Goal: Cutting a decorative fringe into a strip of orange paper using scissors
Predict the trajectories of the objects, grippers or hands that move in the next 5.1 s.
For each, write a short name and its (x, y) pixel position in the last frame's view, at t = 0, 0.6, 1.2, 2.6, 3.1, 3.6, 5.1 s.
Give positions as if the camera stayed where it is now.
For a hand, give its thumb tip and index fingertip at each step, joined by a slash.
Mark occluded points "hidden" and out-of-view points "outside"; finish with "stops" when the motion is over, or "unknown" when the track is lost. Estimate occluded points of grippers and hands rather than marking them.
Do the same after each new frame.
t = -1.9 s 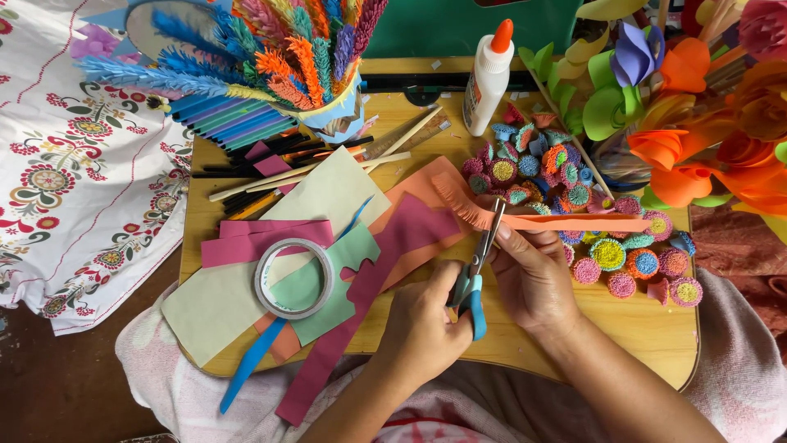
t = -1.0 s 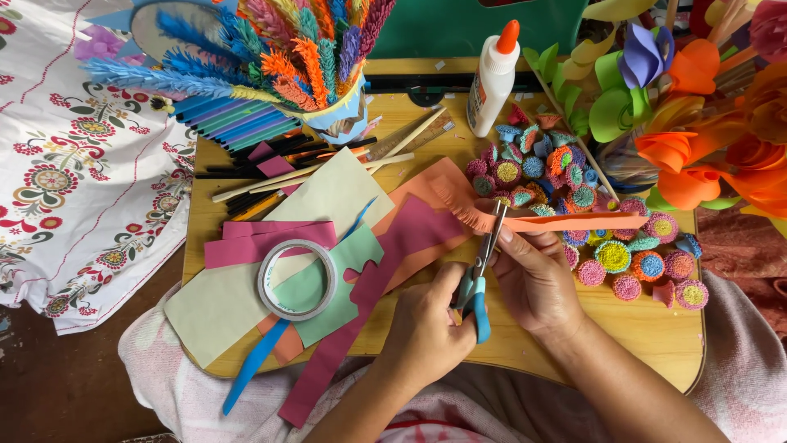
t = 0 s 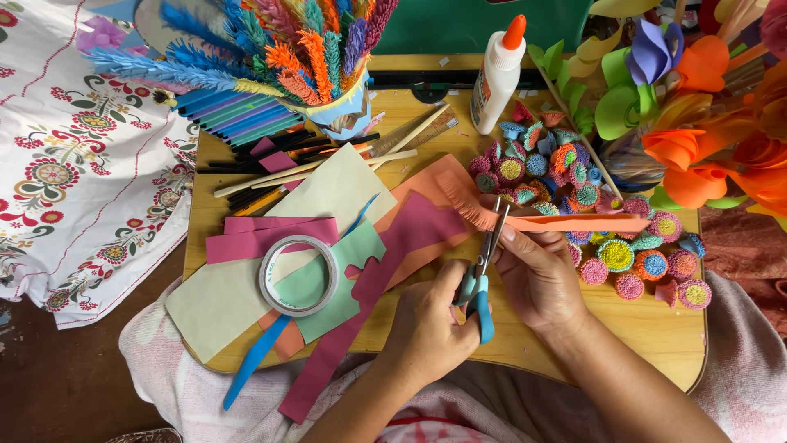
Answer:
left hand: (476, 309)/(469, 291) (470, 307)/(467, 289) (473, 304)/(469, 285) (478, 306)/(477, 284) stops

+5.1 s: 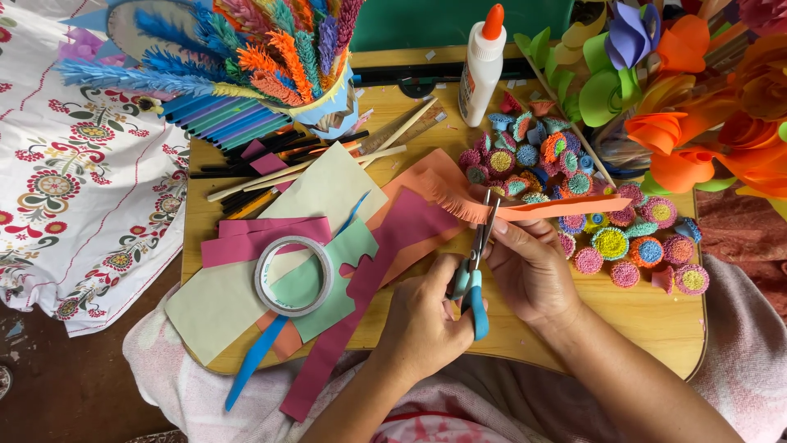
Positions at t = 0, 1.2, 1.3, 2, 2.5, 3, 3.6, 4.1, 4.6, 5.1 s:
fringed orange paper strip: (524, 213) (520, 219) (520, 219) (522, 221) (528, 224) (537, 221) stops
left hand: (474, 302)/(470, 273) (469, 302)/(461, 278) (474, 301)/(462, 277) (475, 298)/(460, 280) (470, 297)/(458, 280) (471, 301)/(460, 284) (472, 302)/(457, 285) (476, 303)/(460, 281) (476, 301)/(459, 286) (468, 300)/(456, 289)
right hand: (494, 224)/(486, 203) (492, 230)/(485, 215) (492, 228)/(485, 215) (484, 231)/(482, 222) (488, 231)/(492, 208) (496, 220)/(501, 204) stops

